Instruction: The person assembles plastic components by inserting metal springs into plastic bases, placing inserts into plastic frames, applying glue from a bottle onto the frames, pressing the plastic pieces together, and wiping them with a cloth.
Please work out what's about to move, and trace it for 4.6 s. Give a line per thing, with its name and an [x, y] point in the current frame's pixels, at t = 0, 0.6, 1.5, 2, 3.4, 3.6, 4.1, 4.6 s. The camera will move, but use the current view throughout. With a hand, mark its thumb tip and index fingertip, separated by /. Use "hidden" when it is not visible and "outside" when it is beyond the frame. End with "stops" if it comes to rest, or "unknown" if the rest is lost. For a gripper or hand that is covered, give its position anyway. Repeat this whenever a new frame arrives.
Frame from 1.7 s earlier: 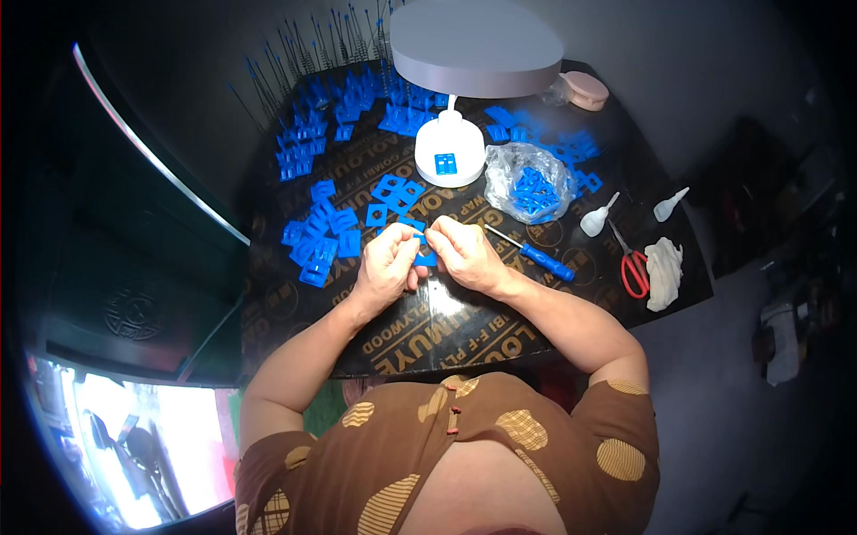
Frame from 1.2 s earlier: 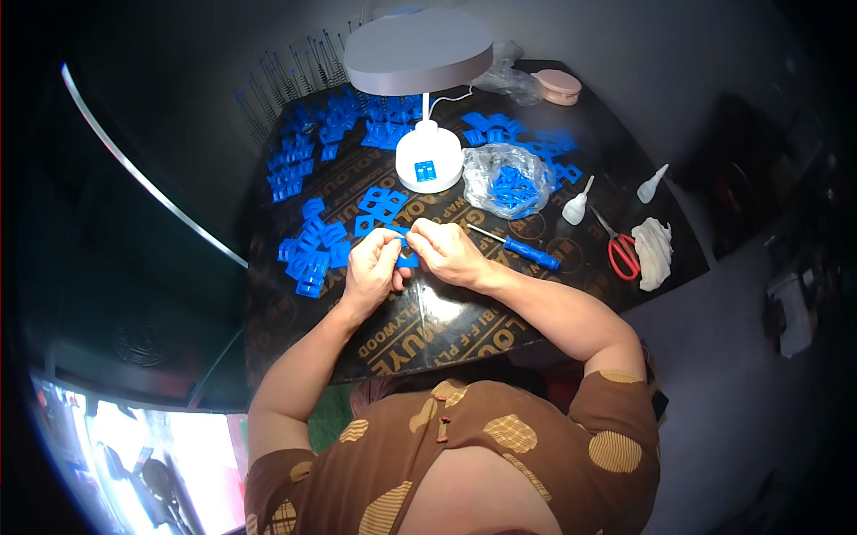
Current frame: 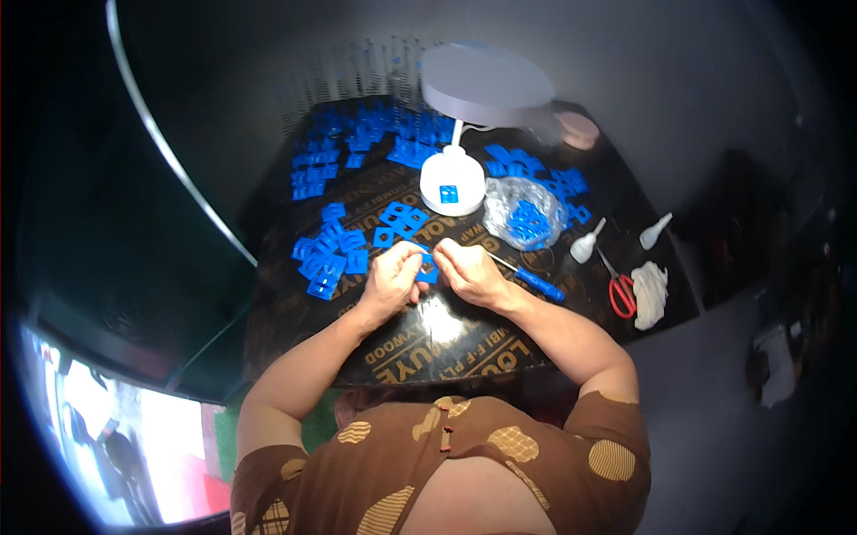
blue plastic frame with round hole: [427, 266] [426, 263] [425, 261] [423, 268] [427, 261] [433, 249] [420, 258] [420, 254]
small white glue bottle: [584, 246] [584, 246] [584, 246] [584, 246] [586, 241] [540, 218] [476, 228] [480, 230]
left hand: [418, 257]/[426, 260] [418, 251]/[424, 258] [407, 247]/[432, 258] [408, 254]/[436, 271] [410, 249]/[438, 256] [411, 242]/[447, 247] [398, 251]/[436, 254] [401, 246]/[437, 252]
right hand: [436, 258]/[440, 259] [441, 258]/[440, 256] [426, 279]/[433, 245] [426, 289]/[431, 246] [581, 246]/[589, 241] [540, 226]/[539, 218] [480, 242]/[472, 229] [494, 239]/[485, 238]

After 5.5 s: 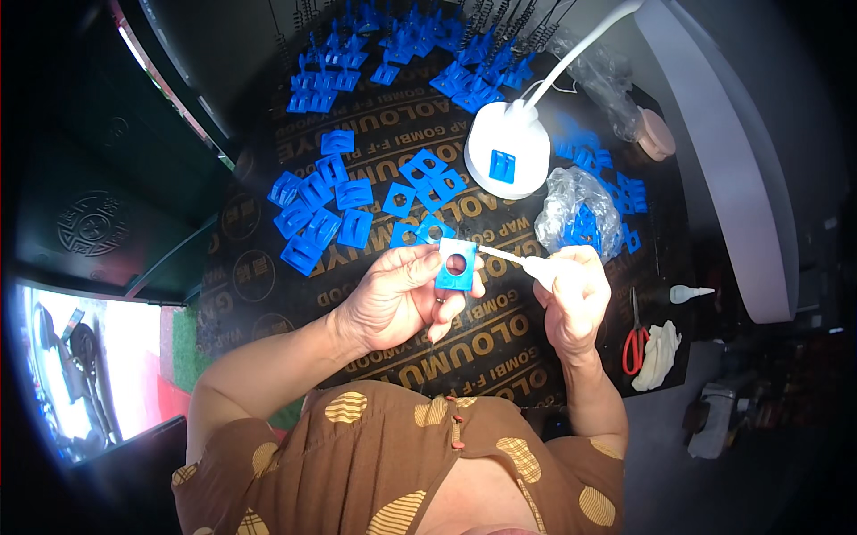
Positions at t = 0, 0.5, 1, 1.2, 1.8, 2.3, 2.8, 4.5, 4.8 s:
left hand: [429, 250]/[472, 259] [431, 251]/[471, 262] [435, 250]/[471, 266] [436, 252]/[471, 266] [436, 253]/[475, 266] [441, 257]/[474, 268] [442, 257]/[474, 268] [446, 260]/[475, 276] [440, 259]/[472, 276]

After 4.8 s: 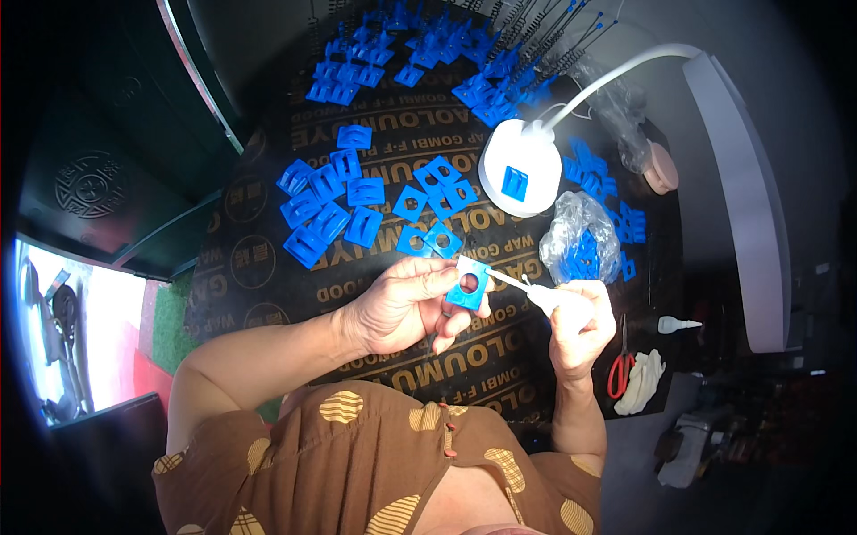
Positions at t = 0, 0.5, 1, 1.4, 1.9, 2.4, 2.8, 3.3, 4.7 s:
blue plastic frame with round hole: [469, 284] [468, 284] [468, 284] [470, 287] [474, 291] [474, 290] [472, 289] [469, 276] [461, 268]
small white glue bottle: [549, 300] [547, 293] [549, 290] [549, 294] [538, 301] [534, 301] [542, 301] [528, 314] [543, 308]
left hand: [449, 268]/[478, 288] [452, 269]/[485, 283] [448, 267]/[481, 286] [453, 271]/[484, 288] [456, 278]/[485, 296] [460, 276]/[487, 292] [455, 273]/[482, 294] [451, 264]/[473, 281] [437, 249]/[468, 274]
right hand: [555, 306]/[555, 294] [560, 293]/[546, 290] [571, 294]/[555, 283] [570, 299]/[552, 289] [547, 305]/[549, 293] [544, 305]/[549, 295] [556, 303]/[544, 298] [536, 316]/[541, 302] [552, 310]/[551, 295]

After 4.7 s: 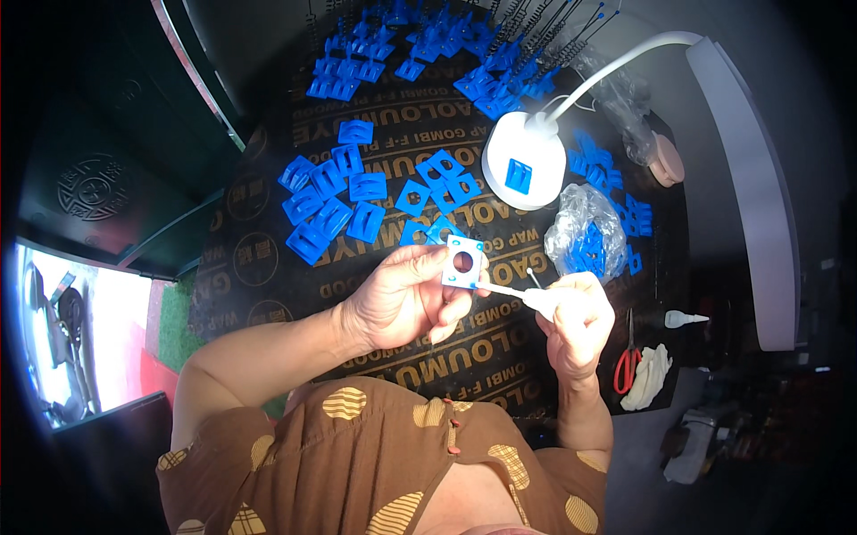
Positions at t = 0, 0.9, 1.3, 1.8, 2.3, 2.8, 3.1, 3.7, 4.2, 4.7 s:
blue plastic frame with round hole: [463, 262] [462, 264] [463, 265] [458, 268] [430, 272] [328, 268] [286, 257] [293, 282] [295, 275] [351, 284]
small white glue bottle: [546, 302] [544, 304] [566, 302] [591, 323] [637, 336] [617, 317] stops
blue slotted plastic base plate: [366, 222] [366, 222] [366, 222] [366, 222] [366, 222] [366, 222] [366, 222] [366, 222] [370, 238] [404, 292]
left hand: [439, 243]/[471, 268] [438, 246]/[478, 265] [439, 246]/[481, 268] [429, 245]/[473, 269] [401, 248]/[453, 271] [292, 254]/[355, 256] [250, 248]/[310, 243] [259, 275]/[317, 269] [260, 268]/[319, 264] [314, 273]/[369, 268]
right hand: [557, 304]/[556, 289] [553, 309]/[551, 290] [580, 304]/[559, 290] [579, 327]/[569, 292] [633, 323]/[639, 309] [608, 313]/[619, 306] [628, 335]/[644, 329] [407, 252]/[386, 229] [389, 235]/[390, 226] [412, 312]/[405, 279]

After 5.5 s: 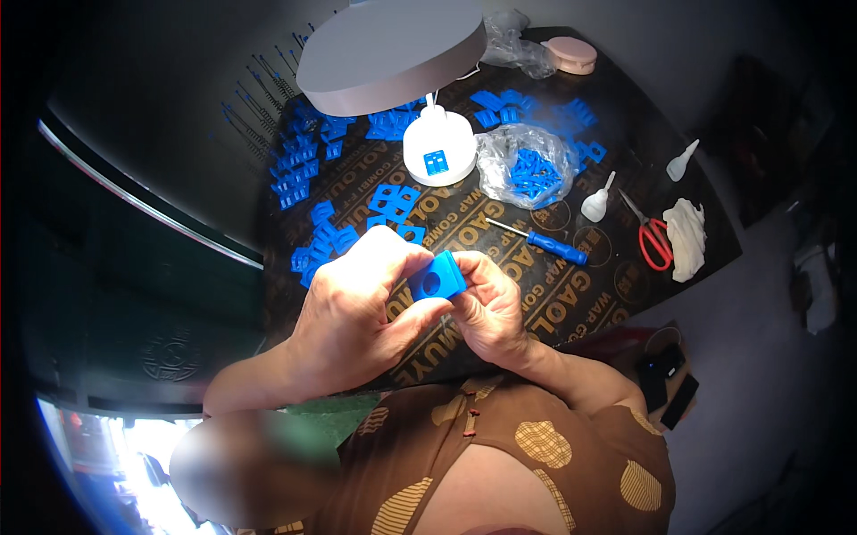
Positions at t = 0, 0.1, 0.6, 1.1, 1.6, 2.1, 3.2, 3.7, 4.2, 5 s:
blue plastic frame with round hole: [435, 280] [438, 279] [441, 279] [445, 281] [447, 283] [448, 287] [452, 285] stops
blue slotted plastic base plate: [441, 278] [443, 277] [445, 279] [449, 281] [449, 283] [450, 288] stops

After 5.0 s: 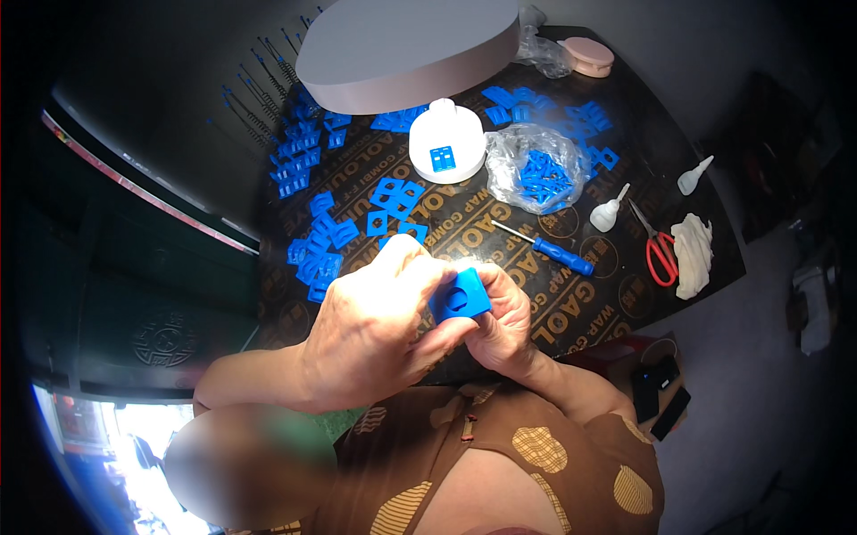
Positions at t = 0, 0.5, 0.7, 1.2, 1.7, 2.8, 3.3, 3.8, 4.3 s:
blue plastic frame with round hole: [459, 297] [459, 298] [464, 295] [465, 291] [468, 290] [448, 273] [436, 277] [429, 272] [430, 273]
blue slotted plastic base plate: [458, 298] [459, 298] [464, 295] [465, 291] [468, 290] [448, 273] [436, 277] [429, 272] [430, 273]
left hand: [451, 328]/[447, 278] [457, 332]/[453, 265] [458, 335]/[455, 250] [408, 290]/[433, 243] [405, 285]/[427, 248] [443, 320]/[418, 270] [430, 316]/[414, 274] [416, 305]/[404, 266] [417, 302]/[407, 264]
right hand: [479, 318]/[457, 277] [477, 317]/[458, 279] [476, 316]/[457, 279] [487, 308]/[457, 272] [492, 310]/[459, 273] [458, 296]/[440, 268] [448, 294]/[432, 269] [482, 267]/[432, 257] [472, 245]/[433, 264]

